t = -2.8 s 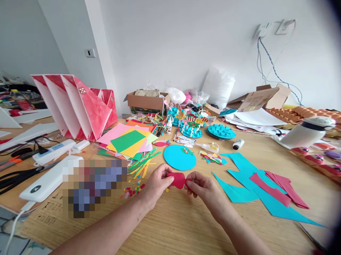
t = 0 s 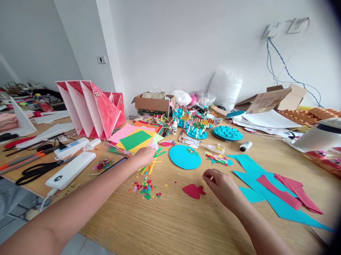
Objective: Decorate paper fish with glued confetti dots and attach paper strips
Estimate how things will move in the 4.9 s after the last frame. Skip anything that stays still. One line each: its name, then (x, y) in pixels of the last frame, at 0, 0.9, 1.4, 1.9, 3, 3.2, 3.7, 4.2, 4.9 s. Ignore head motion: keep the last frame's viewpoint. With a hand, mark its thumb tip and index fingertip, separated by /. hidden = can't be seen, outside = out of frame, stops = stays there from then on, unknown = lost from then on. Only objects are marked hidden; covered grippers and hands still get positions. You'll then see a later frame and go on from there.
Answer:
translucent squeeze glue bottle: (216, 149) (216, 149) (216, 149) (216, 144) (231, 175) (224, 166) (206, 175) (201, 177) (200, 179)
left hand: (152, 157)/(153, 157) (156, 155)/(157, 155) (189, 213)/(187, 215) (179, 192)/(183, 198) (201, 171)/(211, 187) (175, 167)/(178, 168) (183, 194)/(190, 197) (185, 209)/(194, 195) (185, 210)/(192, 197)
right hand: (206, 177)/(205, 182) (207, 175)/(205, 179) (221, 150)/(218, 143) (221, 148)/(219, 144) (223, 178)/(228, 167) (216, 166)/(219, 163) (203, 177)/(206, 177) (198, 181)/(202, 180) (196, 182)/(202, 186)

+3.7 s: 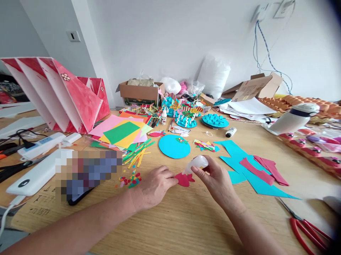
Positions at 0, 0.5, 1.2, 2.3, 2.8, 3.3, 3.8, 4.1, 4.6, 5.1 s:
translucent squeeze glue bottle: (196, 164) (190, 167) (189, 169) (193, 168) (190, 170) (188, 172) (188, 173) (187, 174) (187, 170) (189, 167)
left hand: (173, 185)/(180, 186) (175, 198)/(184, 184) (175, 200)/(182, 186) stops
right hand: (192, 166)/(195, 166) (188, 170)/(191, 169) (186, 172)/(191, 175) (189, 171)/(190, 168) (186, 173)/(190, 172) (185, 173)/(190, 175) (184, 173)/(190, 177) (184, 174)/(190, 178) (185, 172)/(188, 174) (188, 172)/(187, 170)

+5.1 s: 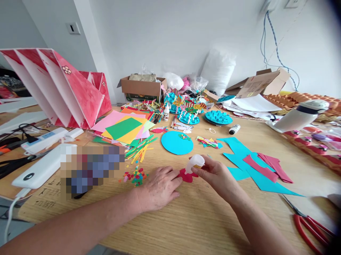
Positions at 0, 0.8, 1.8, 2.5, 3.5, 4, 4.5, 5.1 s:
right hand: (192, 168)/(191, 166) (190, 167)/(194, 168) (189, 170)/(192, 171) (188, 169)/(190, 169) (187, 167)/(189, 167) (186, 167)/(188, 167) (185, 166)/(187, 166) (189, 165)/(193, 165)

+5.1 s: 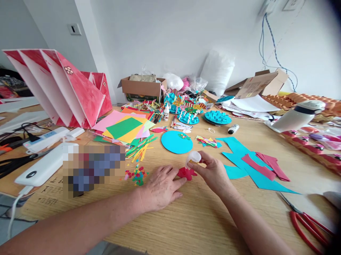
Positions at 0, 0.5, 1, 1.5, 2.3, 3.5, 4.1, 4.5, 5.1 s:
translucent squeeze glue bottle: (193, 158) (194, 157) (195, 162) (196, 162) (197, 167) (198, 164) (198, 160) (198, 168) (193, 166)
left hand: (182, 196)/(188, 179) (181, 196)/(188, 179) (181, 196)/(189, 179) (181, 195)/(185, 179) (179, 192)/(182, 181) (178, 193)/(181, 182) (178, 192)/(179, 183) (179, 192)/(182, 181) (178, 191)/(183, 181)
right hand: (189, 163)/(192, 163) (190, 163)/(193, 163) (191, 167)/(193, 167) (192, 167)/(194, 167) (192, 173)/(197, 174) (193, 169)/(196, 169) (193, 167)/(197, 166) (191, 173)/(196, 173) (187, 172)/(191, 172)

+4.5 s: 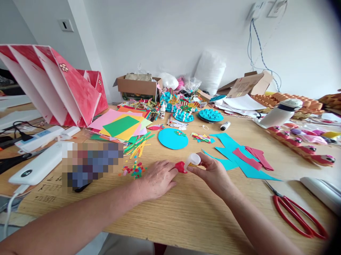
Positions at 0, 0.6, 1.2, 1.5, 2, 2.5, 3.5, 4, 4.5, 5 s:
translucent squeeze glue bottle: (192, 160) (189, 159) (184, 154) (185, 156) (186, 160) (191, 157) (190, 154) (189, 152) (184, 152) (187, 151)
left hand: (175, 184)/(179, 174) (175, 183)/(179, 173) (172, 179)/(177, 174) stops
right hand: (187, 165)/(191, 165) (183, 165)/(186, 164) (180, 161)/(183, 160) (180, 163)/(183, 161) (182, 166)/(186, 164) (183, 165)/(188, 164) (185, 161)/(188, 159) (184, 159)/(187, 157) (180, 158)/(183, 156) (182, 158)/(184, 156)

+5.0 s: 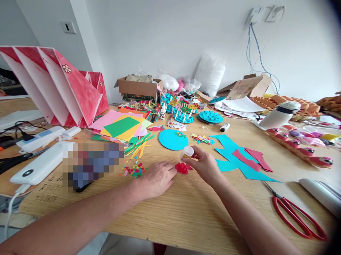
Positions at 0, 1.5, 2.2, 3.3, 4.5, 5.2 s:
translucent squeeze glue bottle: (187, 152) (195, 161) (195, 161) (187, 158) (191, 161) (185, 154)
right hand: (182, 159)/(185, 157) (189, 168)/(193, 166) (190, 167)/(193, 166) (183, 163)/(185, 161) (184, 167)/(187, 165) (180, 161)/(183, 159)

